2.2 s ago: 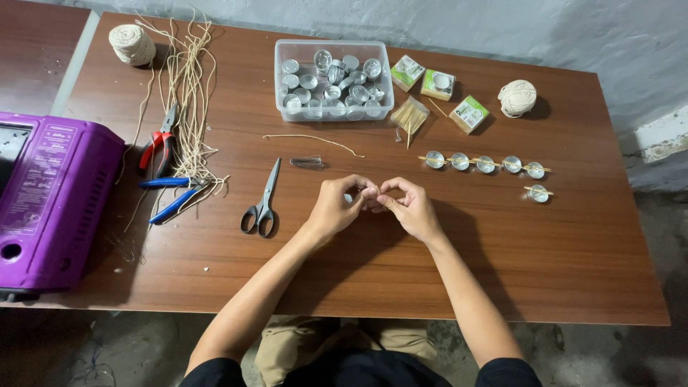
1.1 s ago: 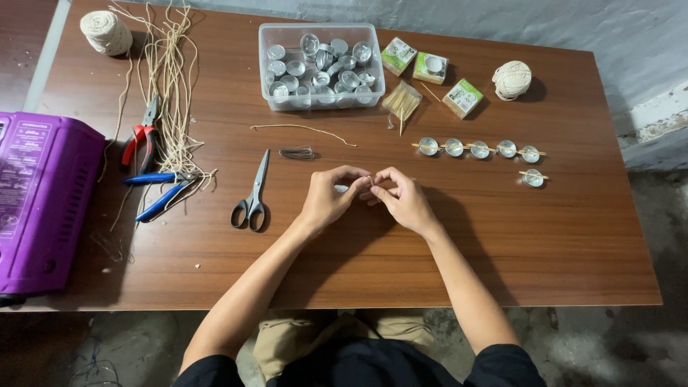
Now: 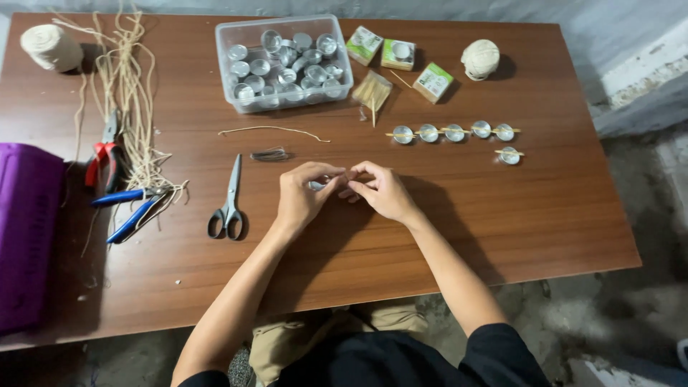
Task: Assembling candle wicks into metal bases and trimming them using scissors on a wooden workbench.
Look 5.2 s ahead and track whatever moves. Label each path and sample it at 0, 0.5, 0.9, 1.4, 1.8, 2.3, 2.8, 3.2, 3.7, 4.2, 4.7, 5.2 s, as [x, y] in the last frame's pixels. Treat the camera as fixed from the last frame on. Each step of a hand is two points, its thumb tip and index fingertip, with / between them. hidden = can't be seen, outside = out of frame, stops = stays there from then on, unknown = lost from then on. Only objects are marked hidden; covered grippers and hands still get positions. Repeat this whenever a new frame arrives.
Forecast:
toothpicks with short wick: [346, 176] [346, 175] [348, 177] [339, 180] [342, 180] [345, 177] [343, 179] [357, 170] [416, 173] [448, 188] [453, 193] [455, 193]
left hand: [343, 179]/[346, 170] [341, 179]/[343, 171] [339, 180]/[341, 172] [334, 183]/[333, 179] [335, 186]/[336, 182] [338, 178]/[331, 172] [340, 179]/[322, 174] [349, 174]/[335, 157] [415, 173]/[412, 166] [448, 194]/[449, 188] stops
right hand: [348, 185]/[345, 176] [348, 185]/[346, 177] [354, 186]/[349, 181] [356, 186]/[352, 183] [356, 187]/[351, 183] [354, 184]/[352, 180] [354, 187]/[349, 181] [361, 177]/[363, 166] [418, 184]/[420, 175] [448, 199]/[452, 192] [454, 203]/[457, 195] [456, 201]/[459, 194]

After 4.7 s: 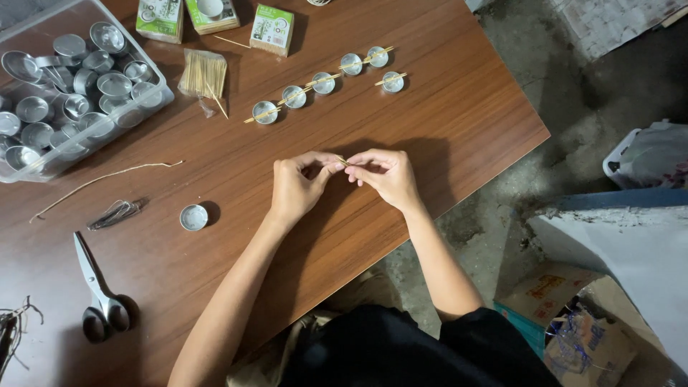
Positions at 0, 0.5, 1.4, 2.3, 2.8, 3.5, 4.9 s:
toothpicks with short wick: [343, 161] [345, 161] [316, 167] [219, 189] [192, 202] [200, 215] [205, 215]
left hand: [345, 163]/[344, 157] [344, 163]/[339, 157] [317, 173]/[294, 162] [220, 199]/[213, 191] [200, 207]/[192, 195] [206, 218]/[171, 225] [204, 212]/[197, 212]
right hand: [348, 172]/[348, 163] [349, 169]/[349, 160] [326, 180]/[325, 171] [236, 194]/[234, 186] [205, 210]/[201, 201] [217, 217]/[210, 209] [210, 224]/[206, 204]

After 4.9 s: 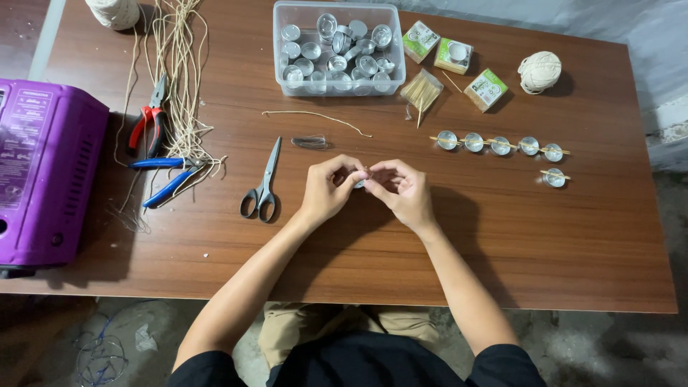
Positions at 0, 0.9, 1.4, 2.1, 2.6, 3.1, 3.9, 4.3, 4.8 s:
toothpicks with short wick: [367, 175] [367, 179] [370, 190] [368, 180] [360, 174] stops
left hand: [369, 173]/[364, 170] [368, 172]/[365, 171] [370, 177]/[369, 177] [365, 171]/[361, 169] [354, 173]/[351, 171] [353, 182]/[351, 178] [356, 182]/[360, 172] [352, 177]/[351, 167] [345, 176]/[347, 171]
right hand: [364, 183]/[370, 168] [375, 180]/[368, 171] [371, 181]/[370, 186] [368, 189]/[368, 174] [368, 178]/[365, 175] [364, 177]/[360, 173] [363, 176]/[359, 169] [365, 173]/[362, 169] [367, 179]/[364, 178]

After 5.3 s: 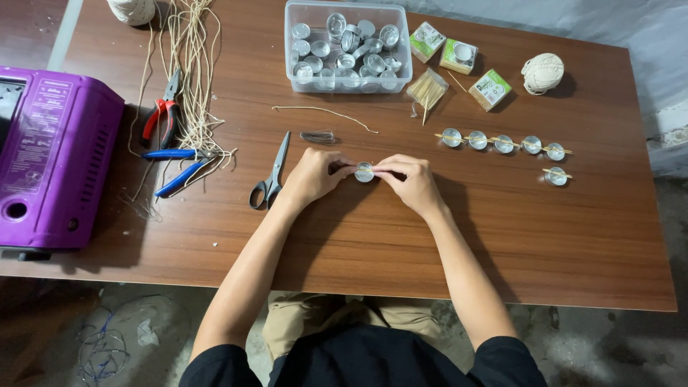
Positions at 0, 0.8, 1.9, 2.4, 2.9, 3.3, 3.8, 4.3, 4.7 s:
small coil of thin wire: [317, 137] [317, 137] [317, 137] [317, 137] [320, 137] [357, 157] [371, 165] stops
left hand: [352, 170]/[354, 165] [355, 173]/[357, 168] [359, 175]/[360, 169] [358, 179]/[355, 167] [320, 143]/[318, 130] [358, 160]/[362, 150] [368, 172]/[375, 157] [366, 171]/[371, 161] [356, 169]/[369, 154]
right hand: [374, 171]/[371, 170] [377, 174]/[374, 173] [380, 176]/[378, 172] [382, 177]/[380, 168] [386, 169]/[384, 162] [382, 165]/[378, 152] [383, 161]/[379, 161] [389, 160]/[382, 168] [389, 164]/[380, 170]

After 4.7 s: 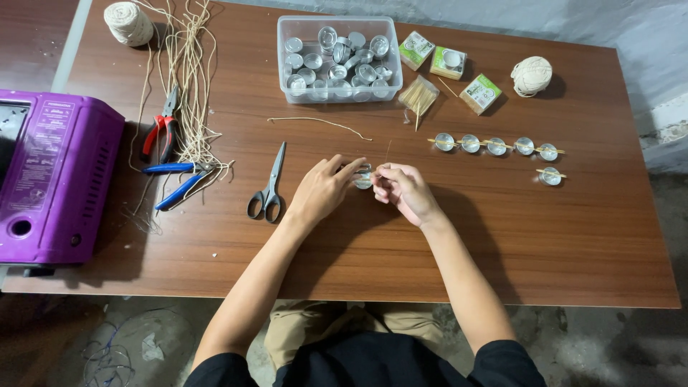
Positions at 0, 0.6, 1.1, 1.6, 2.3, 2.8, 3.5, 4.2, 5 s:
small coil of thin wire: [359, 172] [353, 172] [299, 168] [264, 183] [250, 188] [264, 183] [295, 192] [307, 188] [256, 171]
black-handled scissors: [271, 187] [271, 187] [271, 187] [276, 206] [326, 232] [325, 227] [326, 219] [335, 214] [350, 214]
left hand: [350, 176]/[363, 161] [360, 177]/[354, 171] [300, 160]/[302, 163] [274, 171]/[272, 175] [269, 184]/[259, 180] [284, 176]/[270, 178] [316, 184]/[309, 190] [321, 185]/[315, 189] [273, 166]/[269, 159]
right hand: [381, 170]/[374, 176] [385, 172]/[377, 176] [334, 213]/[328, 203] [287, 221]/[292, 217] [353, 244]/[359, 225] [352, 258]/[346, 224] [335, 234]/[330, 220] [332, 222]/[330, 219] [355, 228]/[354, 219]

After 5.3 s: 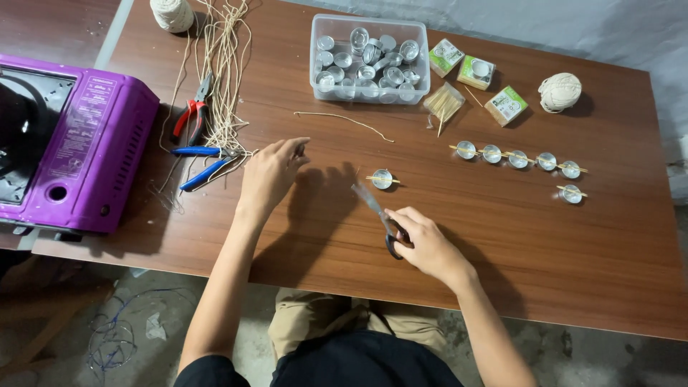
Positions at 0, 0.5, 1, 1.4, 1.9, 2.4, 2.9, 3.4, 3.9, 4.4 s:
small coil of thin wire: [295, 155] [297, 152] [303, 153] [318, 159] stops
black-handled scissors: [382, 216] [359, 224] [355, 222] [358, 219] [337, 212] [278, 191] [290, 190] [363, 169] [337, 205] [283, 194]
left hand: [304, 160]/[306, 141] [303, 156]/[303, 149] [304, 160]/[304, 151] [320, 166]/[318, 142] [333, 222]/[339, 207] [270, 205]/[267, 190] [290, 200]/[286, 186] [356, 164]/[362, 163] [331, 217]/[324, 206] [282, 207]/[274, 204]
right hand: [395, 244]/[387, 217] [379, 248]/[372, 224] [369, 235]/[364, 223] [376, 231]/[367, 213] [363, 219]/[354, 203] [389, 146]/[391, 140] [387, 143]/[390, 140] [379, 182]/[373, 167] [357, 202]/[350, 191] [386, 198]/[388, 170]

